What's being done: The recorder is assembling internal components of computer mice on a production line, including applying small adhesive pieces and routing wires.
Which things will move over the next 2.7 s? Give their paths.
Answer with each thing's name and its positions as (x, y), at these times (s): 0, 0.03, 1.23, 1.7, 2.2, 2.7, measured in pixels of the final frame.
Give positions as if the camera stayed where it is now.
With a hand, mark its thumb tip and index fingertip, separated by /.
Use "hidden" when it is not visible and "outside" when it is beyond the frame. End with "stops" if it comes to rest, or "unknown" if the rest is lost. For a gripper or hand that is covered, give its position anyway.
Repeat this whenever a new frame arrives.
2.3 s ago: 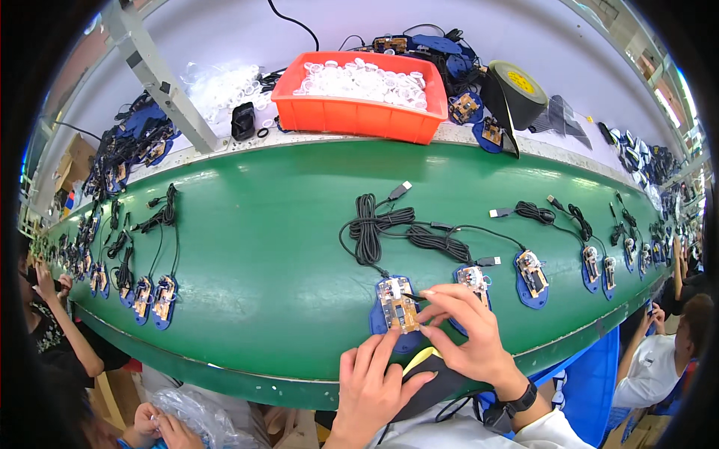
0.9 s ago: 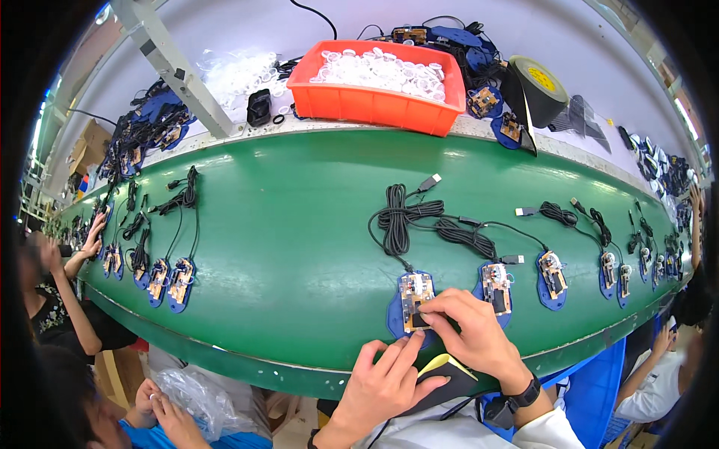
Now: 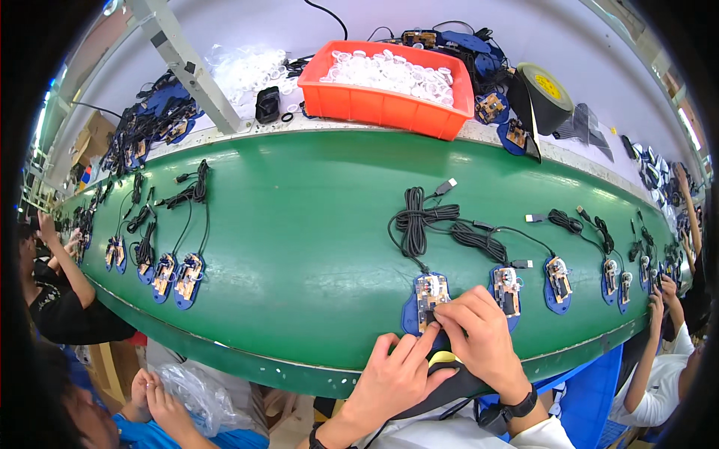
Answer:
blue mouse base with circuit board and cable: (429, 304) (429, 304) (437, 299) (449, 292) (468, 275) (511, 308)
black adhesive strip with yellow backing: (449, 379) (449, 379) (446, 381) (433, 399) (454, 398) (465, 377)
small black adhesive piece: (431, 318) (431, 318) (438, 335) stops
left hand: (450, 370)/(420, 360) (450, 370)/(419, 360) (459, 372)/(425, 362) (433, 408)/(392, 406) (456, 423)/(421, 413) (456, 404)/(421, 399)
right hand: (441, 319)/(440, 310) (440, 320)/(440, 311) (459, 306)/(462, 258) (440, 319)/(432, 287) (470, 290)/(466, 259) (477, 395)/(479, 341)

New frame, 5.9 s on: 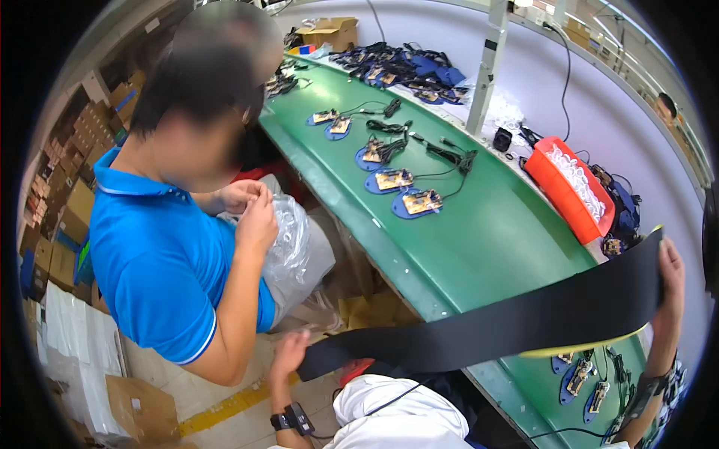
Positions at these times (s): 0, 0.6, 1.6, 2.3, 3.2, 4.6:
blue mouse base with circuit board and cable: (562, 358) (562, 358) (564, 342) hidden (572, 372) (572, 372)
blue mouse base with circuit board and cable: (418, 203) (418, 203) (418, 203) (418, 203) (453, 229) (485, 292)
black adhesive strip with yellow backing: (494, 328) (491, 333) (439, 322) (500, 348) (439, 277) (454, 323)
left hand: (302, 334)/(299, 344) (469, 333)/(476, 308) (406, 343)/(413, 340) (477, 350)/(484, 339) (442, 270)/(443, 252) (442, 322)/(453, 308)
right hand: (669, 246)/(660, 235) (528, 307)/(526, 284) (527, 343)/(543, 325) (553, 347)/(565, 329) (578, 192)/(576, 179) (509, 296)/(514, 278)

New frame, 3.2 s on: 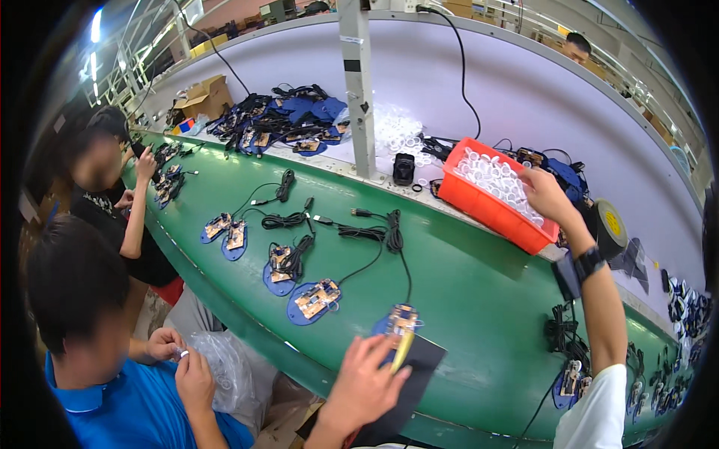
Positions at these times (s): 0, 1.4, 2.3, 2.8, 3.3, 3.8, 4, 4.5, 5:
blue mouse base with circuit board and cable: (399, 329) (461, 370) (464, 375) stops
black adhesive strip with yellow backing: (404, 382) (438, 422) (454, 416) (448, 421) (394, 410) (394, 412) (392, 409) (392, 410) (385, 406)
left hand: (404, 374)/(398, 354) (425, 427)/(431, 407) (438, 421)/(447, 401) (436, 426)/(444, 405) (385, 417)/(385, 390) (386, 407)/(376, 397) (386, 400)/(373, 389) (388, 402)/(376, 389) (391, 398)/(383, 385)
right hand: (523, 200)/(516, 186) (485, 371)/(484, 352) (474, 372)/(474, 354) (471, 367)/(475, 339) (428, 415)/(438, 394) (424, 415)/(441, 398) (425, 412)/(443, 398) (427, 410)/(442, 400) (426, 433)/(436, 426)

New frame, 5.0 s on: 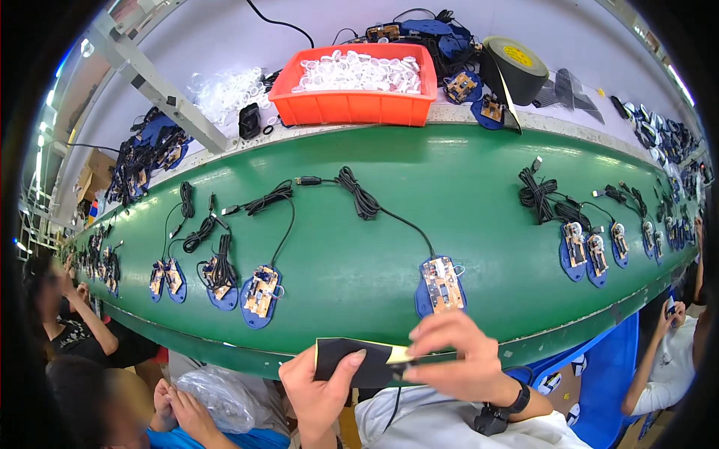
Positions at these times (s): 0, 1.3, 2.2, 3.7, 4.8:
blue mouse base with circuit board and cable: (261, 295) (261, 295) (261, 295) (261, 295) (281, 293)
black adhesive strip with yellow backing: (357, 363) (445, 367) (455, 360) (446, 358) (338, 352)
small black adhesive piece: (430, 358) (421, 302) (431, 298) (472, 278) (472, 278)
left hand: (358, 352)/(345, 342) (440, 372)/(421, 356) (450, 367)/(424, 355) (444, 365)/(423, 348) (338, 341)/(314, 318)
right hand: (409, 377)/(410, 370) (442, 304)/(436, 294) (449, 302)/(444, 293) (444, 293)/(465, 238) (481, 227)/(478, 191)

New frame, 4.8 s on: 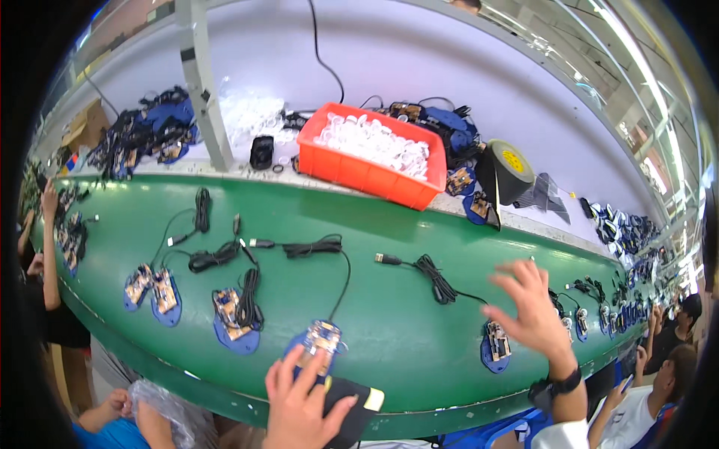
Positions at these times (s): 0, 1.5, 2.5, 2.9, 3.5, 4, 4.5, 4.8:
blue mouse base with circuit board and cable: (317, 349) (369, 359) (390, 360) stops
black adhesive strip with yellow backing: (351, 409) (389, 418) (357, 411) (343, 414) (345, 406) (403, 422) (408, 420) (409, 420)
small black adhesive piece: hidden hidden hidden hidden (409, 428) (397, 368) stops
white scroll wheel: hidden (370, 342) (397, 344) stops
left hand: (349, 398)/(329, 375) (389, 415)/(362, 404) (357, 410)/(345, 395) (343, 405)/(329, 403) (339, 393)/(325, 395) (398, 419)/(383, 409) (401, 413)/(383, 408) (403, 410)/(387, 405)
right hand: (491, 308)/(495, 280) (383, 350)/(376, 334) (392, 406)/(387, 377) (372, 407)/(373, 395) (398, 424)/(403, 423) (403, 365)/(404, 357) (406, 366)/(406, 359) (409, 366)/(409, 360)

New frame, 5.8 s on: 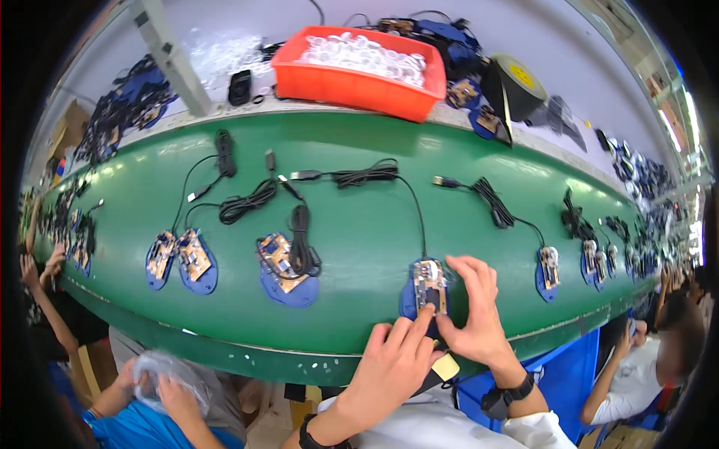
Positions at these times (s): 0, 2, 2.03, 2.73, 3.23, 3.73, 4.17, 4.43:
blue mouse base with circuit board and cable: (426, 292) hidden hidden (513, 292) stops
blue mouse base with circuit board and cable: (286, 269) (286, 269) (286, 269) (377, 294) (382, 301) (389, 300) stops
black adhesive strip with yellow backing: (438, 372) (397, 364) (396, 363) (389, 379) stops
white scroll wheel: hidden hidden hidden (416, 278) (402, 282) (392, 277) stops
left hand: (436, 356)/(418, 348) (385, 362)/(372, 351) (386, 362)/(372, 351) (385, 370)/(368, 360) (385, 358)/(367, 344) (391, 356)/(369, 350) stops
right hand: (446, 314)/(452, 260) (415, 90)/(411, 86) (412, 90)/(408, 85) (414, 293)/(411, 262) (399, 290)/(393, 264) (395, 288)/(387, 263) (399, 290)/(393, 271) (403, 291)/(391, 272)

